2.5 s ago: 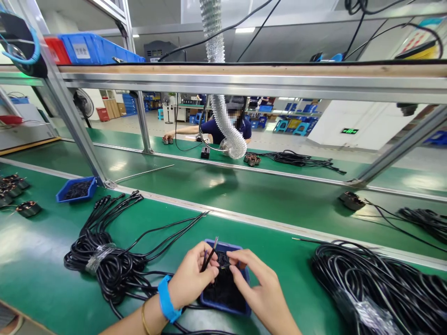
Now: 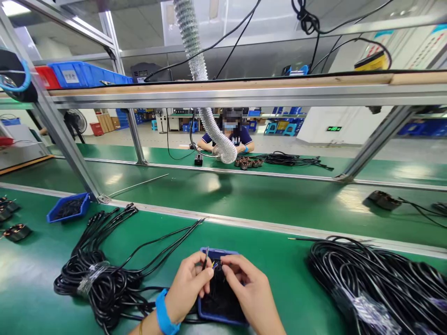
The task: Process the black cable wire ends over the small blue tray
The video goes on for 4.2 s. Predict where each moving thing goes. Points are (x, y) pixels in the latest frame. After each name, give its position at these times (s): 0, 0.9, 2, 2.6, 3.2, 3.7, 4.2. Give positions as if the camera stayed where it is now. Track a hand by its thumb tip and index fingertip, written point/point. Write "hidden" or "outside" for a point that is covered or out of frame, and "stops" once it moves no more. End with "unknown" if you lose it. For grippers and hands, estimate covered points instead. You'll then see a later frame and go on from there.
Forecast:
black cable with stripped wire ends: (205, 264) (203, 270) (205, 269) (206, 275) (206, 275) (206, 274) (203, 269)
left hand: (218, 269)/(211, 272) (220, 273)/(214, 275) (221, 272)/(214, 277) (222, 281)/(215, 285) (224, 279)/(216, 285) (223, 281)/(216, 285) (218, 273)/(212, 274)
right hand: (223, 265)/(218, 261) (231, 267)/(231, 271) (225, 267)/(225, 266) (233, 270)/(230, 270) (233, 269)/(230, 270) (232, 270)/(230, 270) (216, 270)/(216, 270)

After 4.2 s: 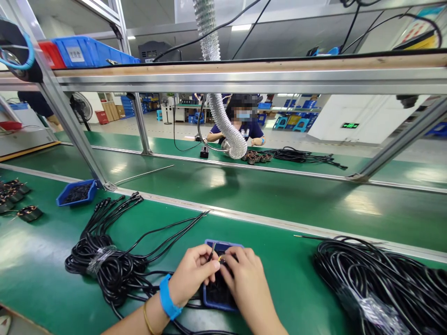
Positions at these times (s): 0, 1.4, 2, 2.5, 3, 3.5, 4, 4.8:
black cable with stripped wire ends: (209, 260) (208, 261) (206, 260) (207, 253) (214, 265) (214, 262) (216, 263) (218, 267)
left hand: (224, 264)/(218, 264) (219, 274)/(219, 260) (226, 272)/(217, 265) (216, 247)/(218, 260) (228, 269)/(220, 269) (221, 263)/(219, 267) (226, 261)/(220, 265) (223, 266)/(224, 272)
right hand: (221, 261)/(221, 261) (229, 269)/(227, 272) (227, 271)/(223, 273) (227, 265)/(224, 267) (246, 294)/(248, 282) (227, 263)/(221, 266) (236, 260)/(231, 262) (235, 264)/(231, 271)

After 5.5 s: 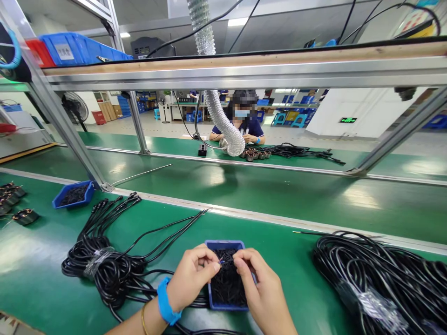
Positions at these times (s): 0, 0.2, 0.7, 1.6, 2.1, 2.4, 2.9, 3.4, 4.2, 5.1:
black cable with stripped wire ends: (214, 264) (215, 265) (215, 264) (216, 268) (216, 266) (214, 262) (211, 258) (214, 260) (219, 273) (219, 274)
left hand: (224, 264)/(219, 269) (224, 267)/(220, 271) (226, 265)/(222, 266) (229, 271)/(223, 273) (225, 265)/(221, 267) (221, 261)/(218, 265) (220, 258)/(217, 262) (223, 260)/(219, 264) (231, 275)/(226, 278) (231, 275)/(224, 277)
right hand: (239, 259)/(235, 265) (238, 262)/(233, 267) (235, 263)/(227, 253) (233, 259)/(227, 256) (231, 264)/(226, 261) (248, 250)/(243, 256) (243, 240)/(240, 239) (227, 261)/(220, 263) (233, 259)/(227, 261) (233, 267)/(221, 267)

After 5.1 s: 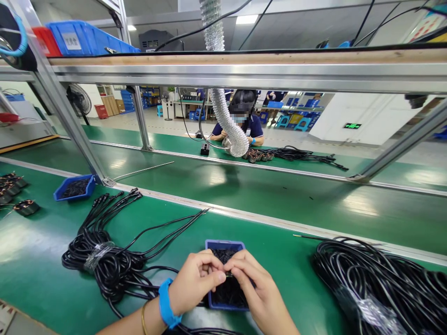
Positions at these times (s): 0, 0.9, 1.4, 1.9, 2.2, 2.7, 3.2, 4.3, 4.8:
black cable with stripped wire ends: (220, 274) (220, 272) (214, 263) (220, 285) hidden hidden hidden hidden hidden
black cable with stripped wire ends: (183, 223) (183, 223) (183, 223) (183, 223) (189, 218) (208, 210) (219, 253) (210, 259) (212, 263)
left hand: (232, 275)/(224, 277) (231, 274)/(225, 277) (219, 268)/(213, 257) (224, 291)/(218, 275) (195, 220)/(196, 216) (217, 216)/(216, 218) (237, 257)/(230, 264) (225, 261)/(218, 269) (227, 266)/(223, 272)
right hand: (234, 268)/(222, 267) (230, 273)/(228, 263) (222, 266)/(219, 261) (225, 291)/(224, 284) unknown

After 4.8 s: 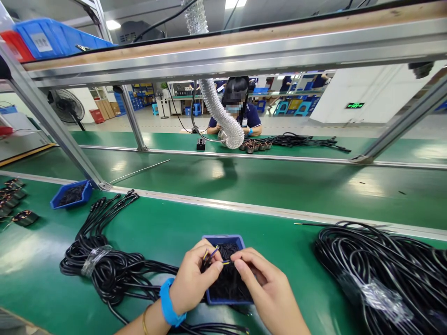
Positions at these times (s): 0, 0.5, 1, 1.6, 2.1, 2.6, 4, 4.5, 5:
black cable with stripped wire ends: (208, 260) (209, 259) (209, 256) (210, 262) (211, 262) (212, 263) (203, 246) (208, 256) (208, 250)
left hand: (222, 262)/(220, 268) (224, 262)/(221, 267) (223, 260)/(220, 264) (224, 264)/(221, 268) (226, 265)/(223, 268) (226, 266)/(221, 272) (217, 251)/(217, 252) (219, 262)/(221, 265) (222, 258)/(216, 260)
right hand: (234, 260)/(228, 261) (233, 261)/(229, 269) (227, 262)/(224, 261) (234, 260)/(231, 259) (228, 263)/(225, 263) (234, 260)/(231, 259) (231, 292)/(231, 288) (224, 261)/(221, 262) (228, 255)/(222, 253)

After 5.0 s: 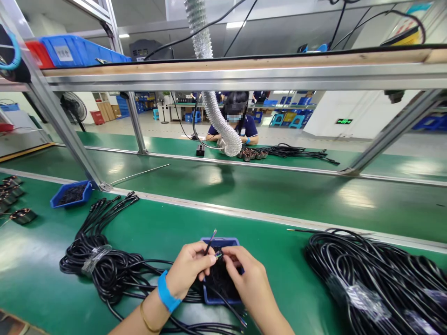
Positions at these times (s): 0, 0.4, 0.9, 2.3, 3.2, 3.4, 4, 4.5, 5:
black cable with stripped wire ends: (207, 249) (209, 254) (210, 255) (210, 259) stops
left hand: (221, 258)/(214, 260) (224, 262)/(216, 264) (226, 263)/(217, 266) (227, 265)/(220, 268) (223, 267)/(215, 268) (223, 268)/(216, 270) (225, 265)/(214, 268) stops
right hand: (226, 256)/(220, 254) (236, 256)/(234, 251) (234, 258)/(231, 255) (228, 255)/(227, 252) (230, 257)/(229, 250) (228, 259)/(226, 256) (222, 261)/(220, 259) (224, 257)/(218, 256) (228, 260)/(228, 258)

